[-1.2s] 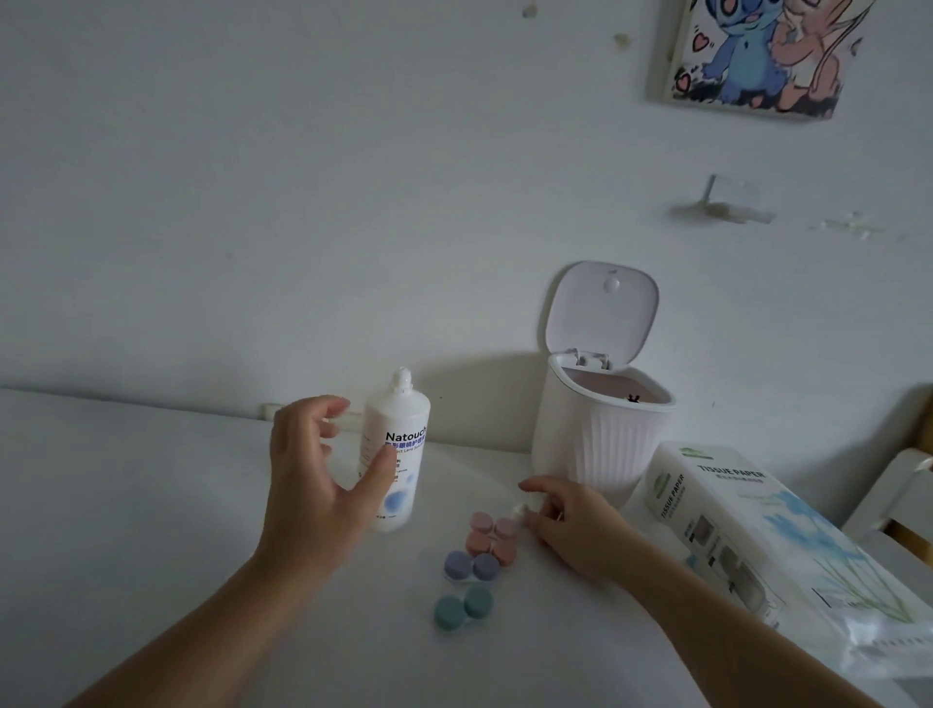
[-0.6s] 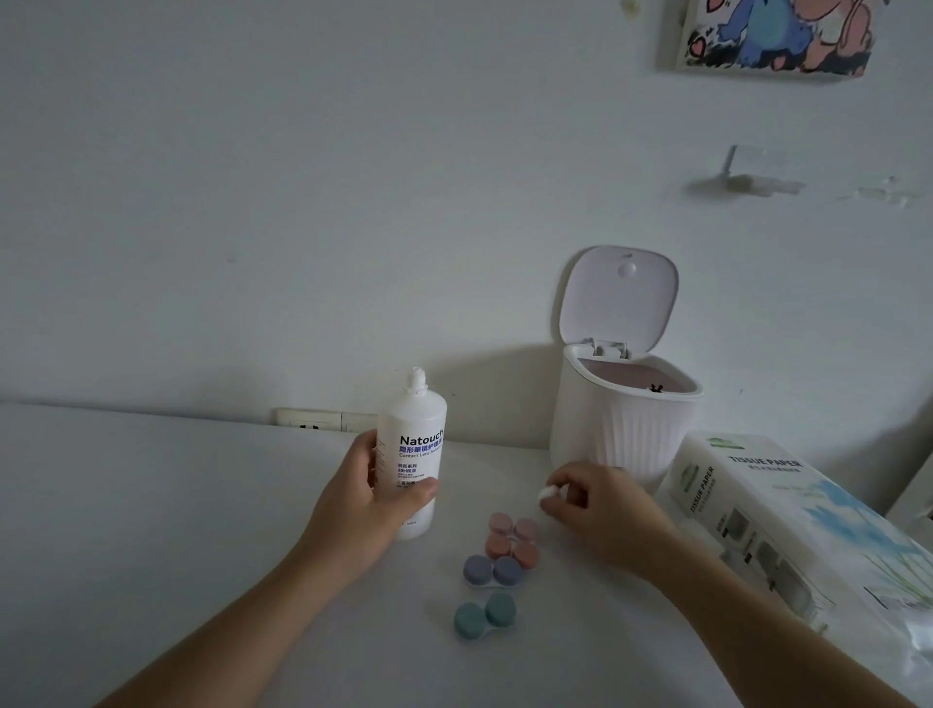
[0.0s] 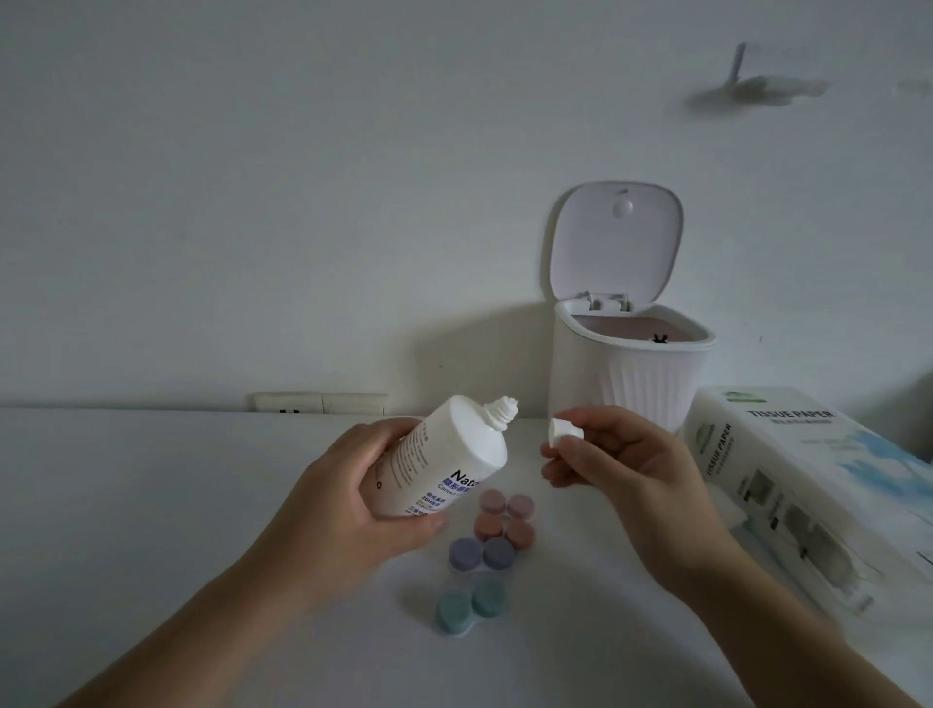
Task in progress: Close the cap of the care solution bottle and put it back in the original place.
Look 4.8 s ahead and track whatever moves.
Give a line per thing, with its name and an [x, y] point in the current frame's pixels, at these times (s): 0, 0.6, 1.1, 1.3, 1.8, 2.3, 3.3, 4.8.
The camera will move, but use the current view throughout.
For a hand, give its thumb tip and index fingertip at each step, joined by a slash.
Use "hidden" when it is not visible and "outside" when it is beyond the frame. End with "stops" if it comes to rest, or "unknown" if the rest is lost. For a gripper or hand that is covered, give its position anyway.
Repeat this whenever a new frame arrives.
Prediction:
white Natouch solution bottle: [434, 460] [440, 480] [445, 490] [440, 488] [442, 492] [449, 496] [445, 449] [578, 376]
small white bottle cap: [564, 432] [542, 449] [547, 469] [536, 467] [528, 474] [533, 481] [500, 360] [542, 285]
left hand: [445, 528]/[432, 436] [436, 541]/[439, 444] [440, 553]/[445, 447] [437, 550]/[441, 448] [436, 555]/[443, 447] [441, 558]/[448, 448] [462, 516]/[443, 424] [358, 379]/[384, 385]
right hand: [563, 444]/[555, 426] [543, 468]/[533, 436] [580, 424]/[564, 482] [541, 462]/[536, 459] [537, 464]/[539, 482] [541, 462]/[549, 504] [512, 486]/[505, 460] [579, 376]/[550, 369]

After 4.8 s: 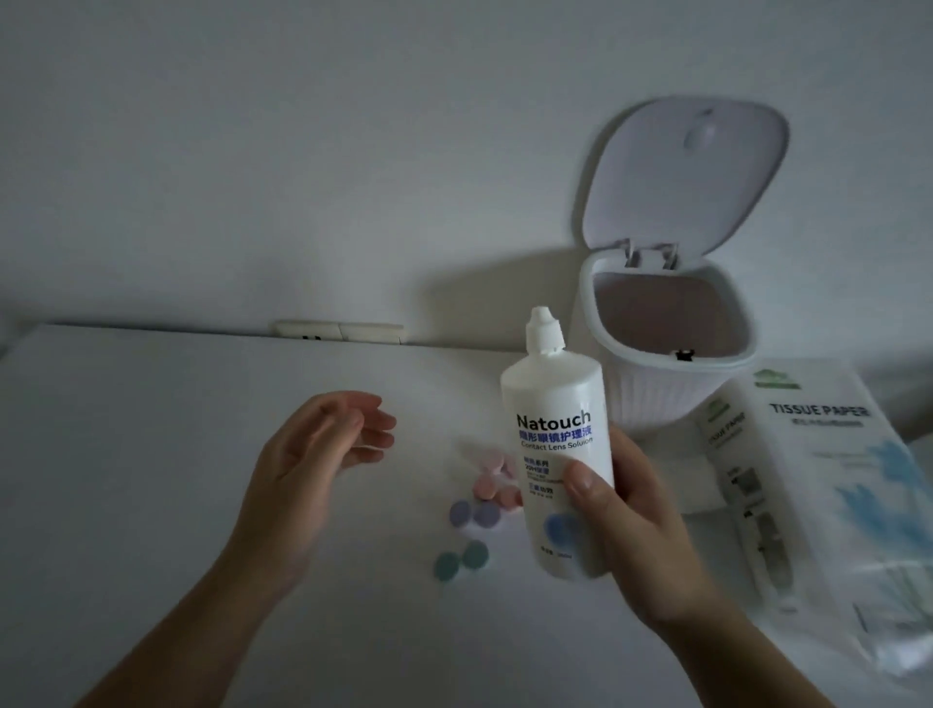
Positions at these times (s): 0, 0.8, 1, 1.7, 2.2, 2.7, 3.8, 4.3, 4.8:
left hand: [350, 414]/[379, 405] outside outside unknown

